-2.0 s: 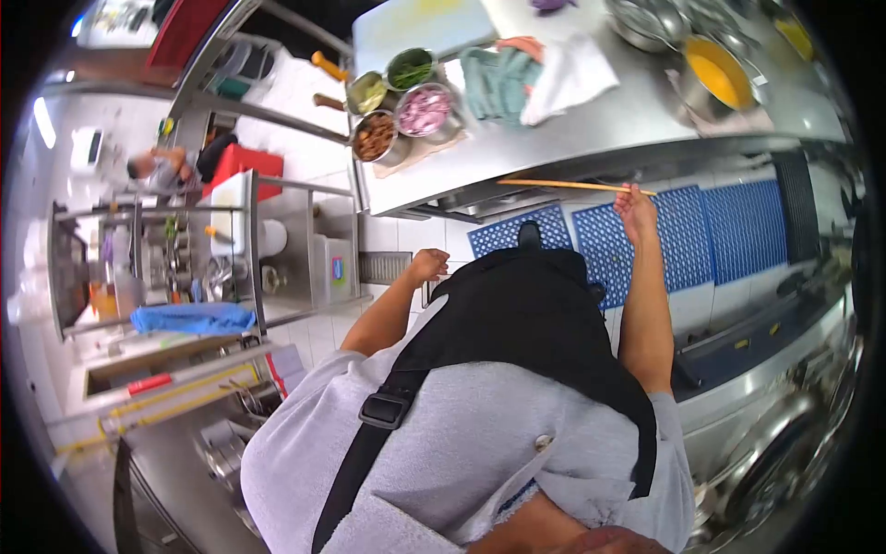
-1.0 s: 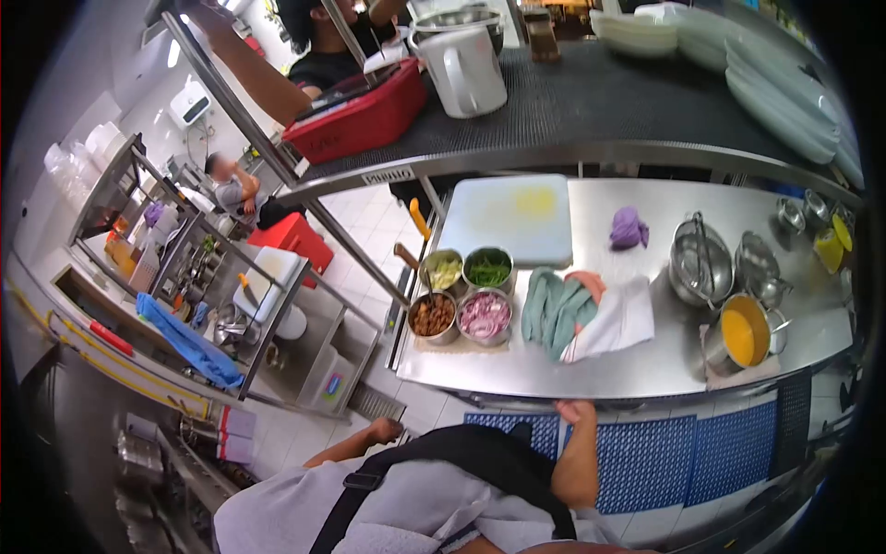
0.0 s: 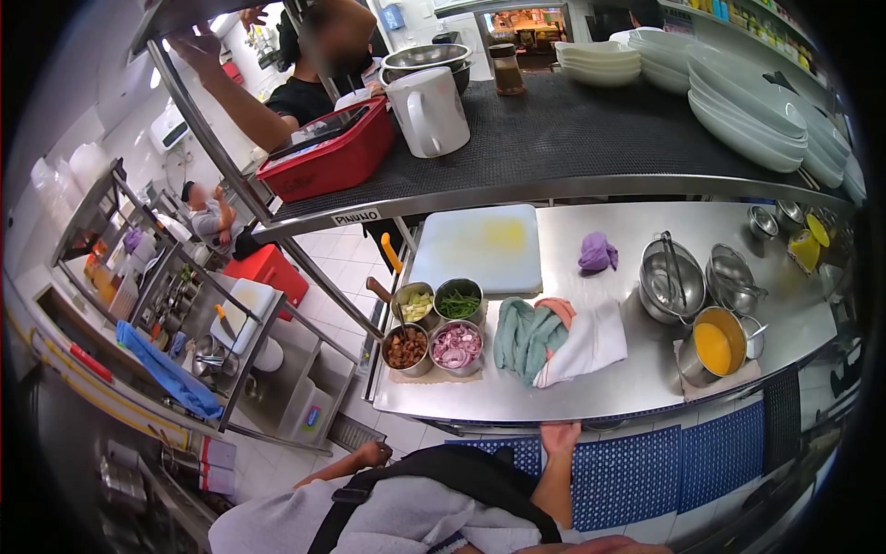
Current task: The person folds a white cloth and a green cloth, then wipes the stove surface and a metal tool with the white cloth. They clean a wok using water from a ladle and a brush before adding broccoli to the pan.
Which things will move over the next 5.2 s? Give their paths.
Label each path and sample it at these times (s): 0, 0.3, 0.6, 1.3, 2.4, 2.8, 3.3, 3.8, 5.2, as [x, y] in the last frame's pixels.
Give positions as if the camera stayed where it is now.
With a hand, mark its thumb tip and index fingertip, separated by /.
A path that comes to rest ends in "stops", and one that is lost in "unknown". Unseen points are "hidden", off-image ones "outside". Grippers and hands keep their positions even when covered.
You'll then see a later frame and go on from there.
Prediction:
white cloth with red print: [587, 342] [587, 342] [587, 342] [611, 336] [632, 328] [626, 353] [619, 364] [616, 366] [623, 342]
left hand: [390, 453]/[388, 456] [390, 452]/[391, 453] [435, 422]/[434, 428] [582, 359]/[581, 344] [605, 348]/[600, 338] [595, 334]/[597, 324] [600, 375]/[588, 344] [592, 395]/[589, 362] [597, 290]/[603, 283]
right hand: [576, 409]/[565, 400] [564, 407]/[547, 399] [550, 436]/[547, 447] [621, 328]/[616, 317] [654, 299]/[652, 298] [654, 350]/[646, 337] [640, 356]/[638, 359] [641, 358]/[641, 364] [657, 342]/[658, 342]

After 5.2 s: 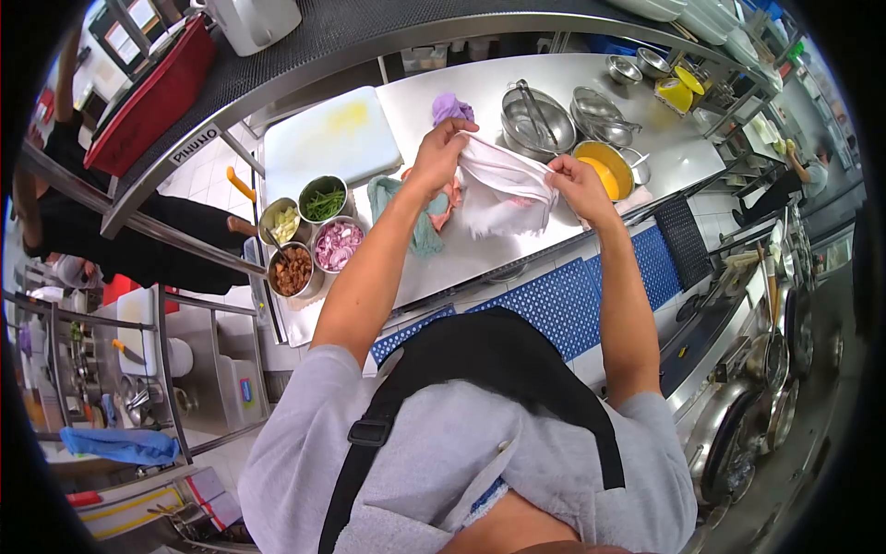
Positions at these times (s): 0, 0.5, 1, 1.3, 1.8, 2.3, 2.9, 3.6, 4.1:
white cloth with red print: [505, 187] [566, 205] [719, 254] [757, 217] [754, 171] [719, 121] [696, 144] [686, 151] [687, 149]
left hand: [467, 139]/[472, 132] [481, 188]/[481, 182] [652, 177]/[671, 169] [722, 147]/[723, 143] [729, 106]/[724, 104] [653, 52]/[652, 46] [673, 160]/[670, 158] [647, 166]/[641, 167] [650, 158]/[645, 157]
right hand: [546, 176]/[547, 176] [630, 174]/[626, 172] [775, 287]/[774, 280] [806, 273]/[806, 268] [813, 237]/[813, 240] [775, 156]/[775, 158] [732, 179]/[731, 176] [722, 166]/[720, 162] [722, 167]/[721, 165]

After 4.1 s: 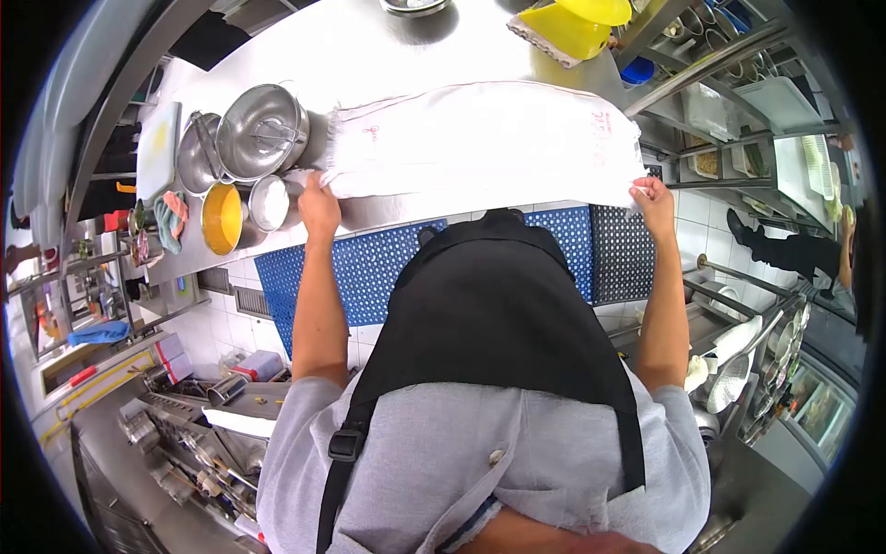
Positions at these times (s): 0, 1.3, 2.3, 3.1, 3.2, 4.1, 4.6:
white cloth with red print: [485, 143] [471, 140] [480, 156] [481, 162] [481, 162] [479, 165] [468, 165]
left hand: [322, 179]/[322, 174] [334, 163]/[333, 142] [338, 159]/[341, 151] [326, 173]/[329, 164] [323, 169]/[327, 161] [329, 186]/[334, 180] [324, 179]/[325, 174]
right hand: [633, 190]/[637, 183] [638, 166]/[638, 155] [635, 177]/[634, 172] [645, 194]/[641, 189] [647, 189]/[644, 185] [640, 204]/[638, 200] [644, 204]/[640, 197]

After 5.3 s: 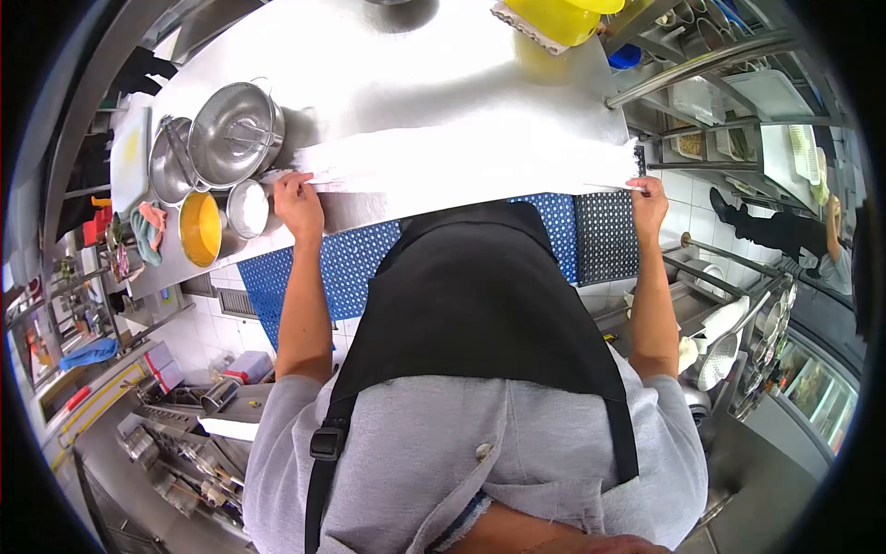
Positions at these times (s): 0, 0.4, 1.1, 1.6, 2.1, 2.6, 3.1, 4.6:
white cloth with red print: [471, 159] [475, 160] [476, 177] [480, 163] [479, 157] [466, 162] [482, 152] [297, 451]
left hand: [304, 185]/[308, 176] [310, 192]/[313, 177] [353, 219]/[355, 197] [324, 153]/[321, 158] [328, 148]/[314, 153] [308, 162]/[308, 168] [342, 160]/[320, 168] [391, 479]/[397, 472]
right hand: [634, 187]/[632, 183] [636, 195]/[630, 179] [632, 186]/[620, 166] [642, 148]/[637, 144] [621, 127]/[631, 132] [625, 126]/[632, 127] [625, 123]/[636, 129] [218, 431]/[213, 423]

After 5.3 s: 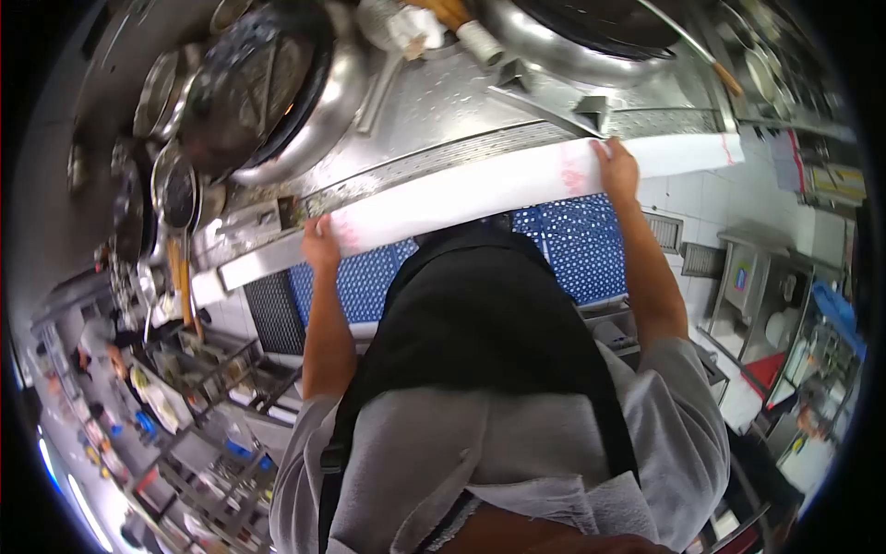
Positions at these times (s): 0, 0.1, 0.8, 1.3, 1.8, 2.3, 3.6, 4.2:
white cloth with red print: [465, 191] [459, 193] [431, 199] [438, 199] [457, 196] [472, 192] [470, 191] [461, 196]
left hand: [326, 216]/[321, 219] [325, 217]/[322, 219] [320, 232]/[311, 224] [348, 235]/[329, 215] [366, 237]/[341, 208] [364, 236]/[343, 208] [346, 240]/[325, 222] [356, 240]/[333, 220]
right hand: [594, 143]/[607, 145] [596, 144]/[608, 145] [596, 143]/[606, 144] [597, 145]/[605, 146] [602, 140]/[610, 143] [619, 144]/[622, 142] [613, 151]/[616, 141] [625, 145]/[626, 134]

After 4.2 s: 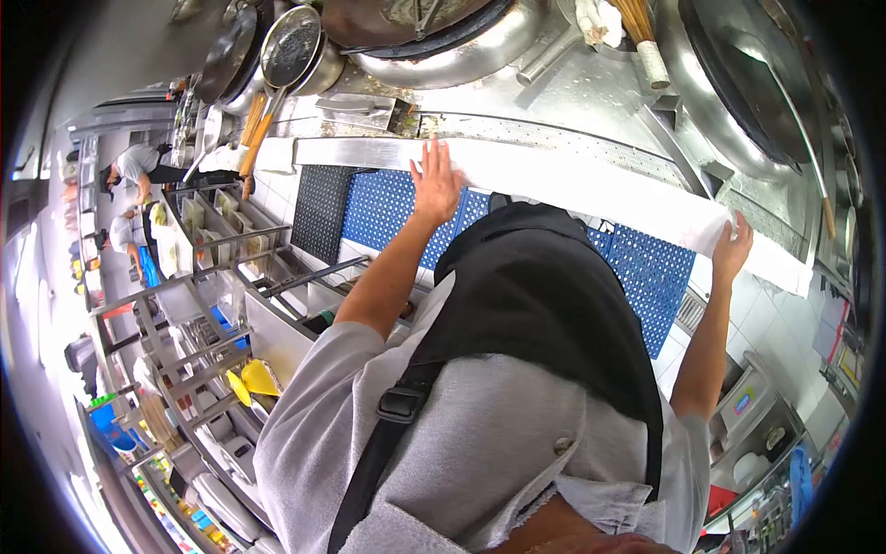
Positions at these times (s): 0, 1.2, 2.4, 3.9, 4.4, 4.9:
left hand: [461, 173]/[448, 144] [512, 192]/[513, 138] [626, 106]/[619, 91] [575, 215]/[551, 163] [532, 404]/[521, 400] [528, 529]/[525, 528]
right hand: [730, 223]/[735, 214] [652, 218]/[677, 180] [724, 191]/[728, 189] [712, 220]/[723, 177] [633, 301]/[616, 293] [620, 363]/[608, 356]

